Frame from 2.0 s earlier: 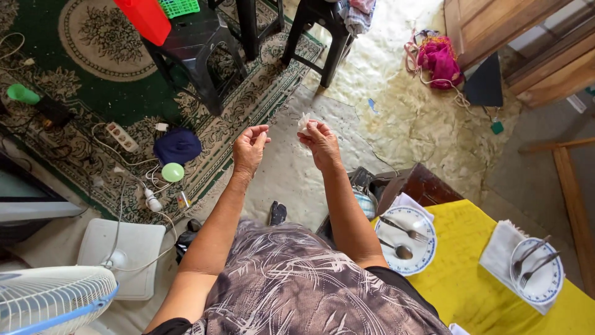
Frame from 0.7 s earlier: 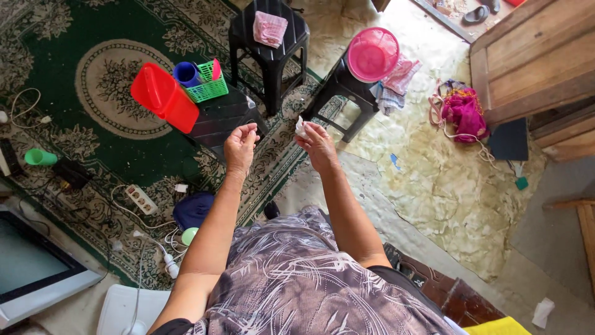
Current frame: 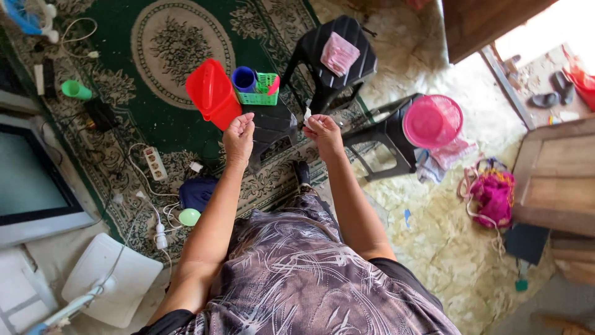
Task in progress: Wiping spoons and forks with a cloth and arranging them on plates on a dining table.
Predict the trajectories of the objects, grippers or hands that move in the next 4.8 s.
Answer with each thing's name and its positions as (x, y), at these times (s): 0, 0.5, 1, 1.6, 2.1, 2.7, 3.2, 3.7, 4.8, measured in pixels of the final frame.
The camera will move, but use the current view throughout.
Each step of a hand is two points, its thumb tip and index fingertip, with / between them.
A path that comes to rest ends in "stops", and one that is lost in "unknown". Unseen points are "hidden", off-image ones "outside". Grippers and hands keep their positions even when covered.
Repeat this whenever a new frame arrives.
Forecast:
crumpled white tissue: (308, 117) (295, 81) (270, 68) hidden hidden (287, 50) (306, 45) (343, 47) (449, 142)
metal spoon: hidden hidden hidden hidden (255, 75) (273, 53) (293, 51) (332, 65) (419, 133)
left hand: (252, 121)/(252, 115) (253, 95)/(249, 90) (250, 89)/(246, 86) (255, 98)/(250, 96) (256, 102)/(250, 98) (254, 89)/(252, 92) (287, 63)/(290, 60) (321, 78)/(323, 83) (403, 133)/(402, 139)
right hand: (311, 117)/(312, 117) (292, 79)/(292, 77) (270, 70)/(271, 64) (255, 88)/(257, 85) (258, 77)/(260, 76) (285, 46)/(283, 49) (308, 40)/(303, 46) (344, 51)/(348, 41) (449, 143)/(458, 137)

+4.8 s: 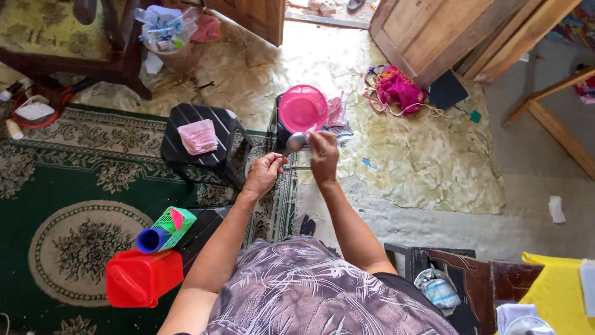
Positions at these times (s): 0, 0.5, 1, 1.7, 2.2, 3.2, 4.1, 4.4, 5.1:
crumpled white tissue: (310, 139) (353, 124) (378, 118) (391, 141) (422, 157) (408, 196) (471, 223) (479, 226) (474, 234)
metal spoon: (289, 151) (340, 135) (368, 125) (372, 133) (378, 150) (388, 195) (432, 212) (446, 216) (472, 234)
left hand: (282, 159)/(286, 162) (332, 142)/(334, 145) (359, 133)/(362, 136) (361, 137)/(364, 139) (367, 156)/(370, 153) (377, 197)/(380, 196) (415, 213)/(418, 211) (430, 218)/(432, 216) (448, 235)/(449, 232)
right hand: (310, 138)/(310, 130) (357, 129)/(356, 117) (382, 130)/(381, 118) (397, 143)/(393, 132) (416, 165)/(425, 158) (401, 201)/(406, 196) (465, 225)/(472, 228) (473, 231)/(485, 226) (479, 239)/(482, 235)

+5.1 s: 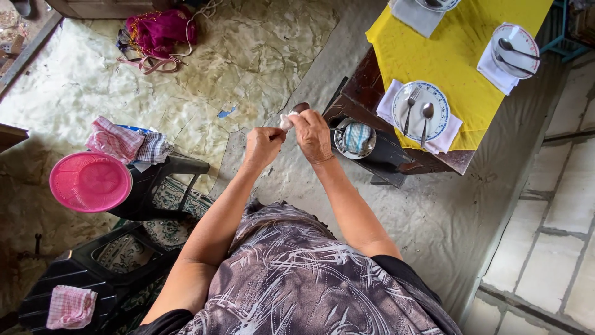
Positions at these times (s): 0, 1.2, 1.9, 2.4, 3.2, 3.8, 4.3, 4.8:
crumpled white tissue: (287, 120) (295, 128) (279, 136) (297, 146) (335, 169) (409, 193) (425, 201) (443, 192)
metal spoon: (291, 117) (277, 127) (276, 132) (295, 143) (335, 175) (407, 195) (429, 197) (465, 160)
left hand: (284, 136)/(283, 131) (267, 138)/(272, 134) (264, 144)/(267, 140) (279, 155)/(281, 157) (338, 155)/(337, 152) (413, 174)/(408, 172) (439, 176)/(436, 175) (475, 138)/(471, 142)
right hand: (294, 119)/(291, 114) (297, 126)/(293, 119) (283, 129)/(285, 132) (302, 139)/(299, 143) (337, 164)/(334, 169) (403, 188)/(399, 196) (423, 197)/(419, 201) (440, 191)/(435, 190)

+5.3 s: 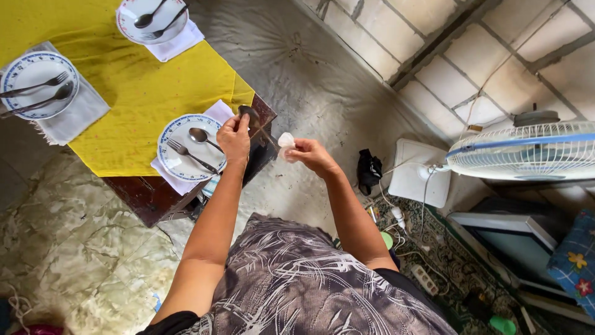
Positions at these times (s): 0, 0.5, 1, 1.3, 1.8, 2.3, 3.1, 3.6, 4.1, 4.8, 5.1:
crumpled white tissue: (286, 143) (297, 127) (351, 73) (370, 49) (380, 20) outside outside outside outside outside outside
metal spoon: (262, 131) (297, 138) (345, 78) (368, 52) (370, 35) outside outside outside outside outside outside
left hand: (245, 115)/(245, 116) (287, 117)/(287, 115) (335, 93)/(335, 85) (362, 74)/(365, 68) (364, 56)/(366, 53) (335, 12)/(339, 10) outside outside outside outside outside
right hand: (288, 150)/(284, 145) (295, 133)/(293, 131) (349, 71)/(348, 77) (369, 48)/(367, 51) (387, 12)/(391, 7) outside outside outside outside outside outside

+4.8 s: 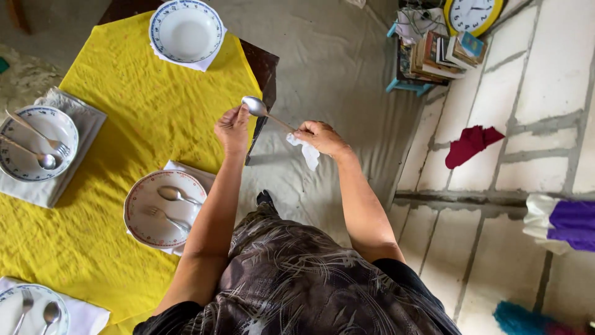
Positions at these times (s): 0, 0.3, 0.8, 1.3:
crumpled white tissue: (307, 150) (293, 117) (274, 63) (263, 30)
metal spoon: (273, 118) (256, 92) (232, 57) (220, 28)
left hand: (244, 106)/(245, 106) (224, 89)/(226, 90) (203, 67)/(205, 70) (204, 56)/(206, 58)
right hand: (295, 135)/(299, 137) (283, 101)/(287, 102) (259, 43)/(261, 49) (247, 13)/(252, 19)

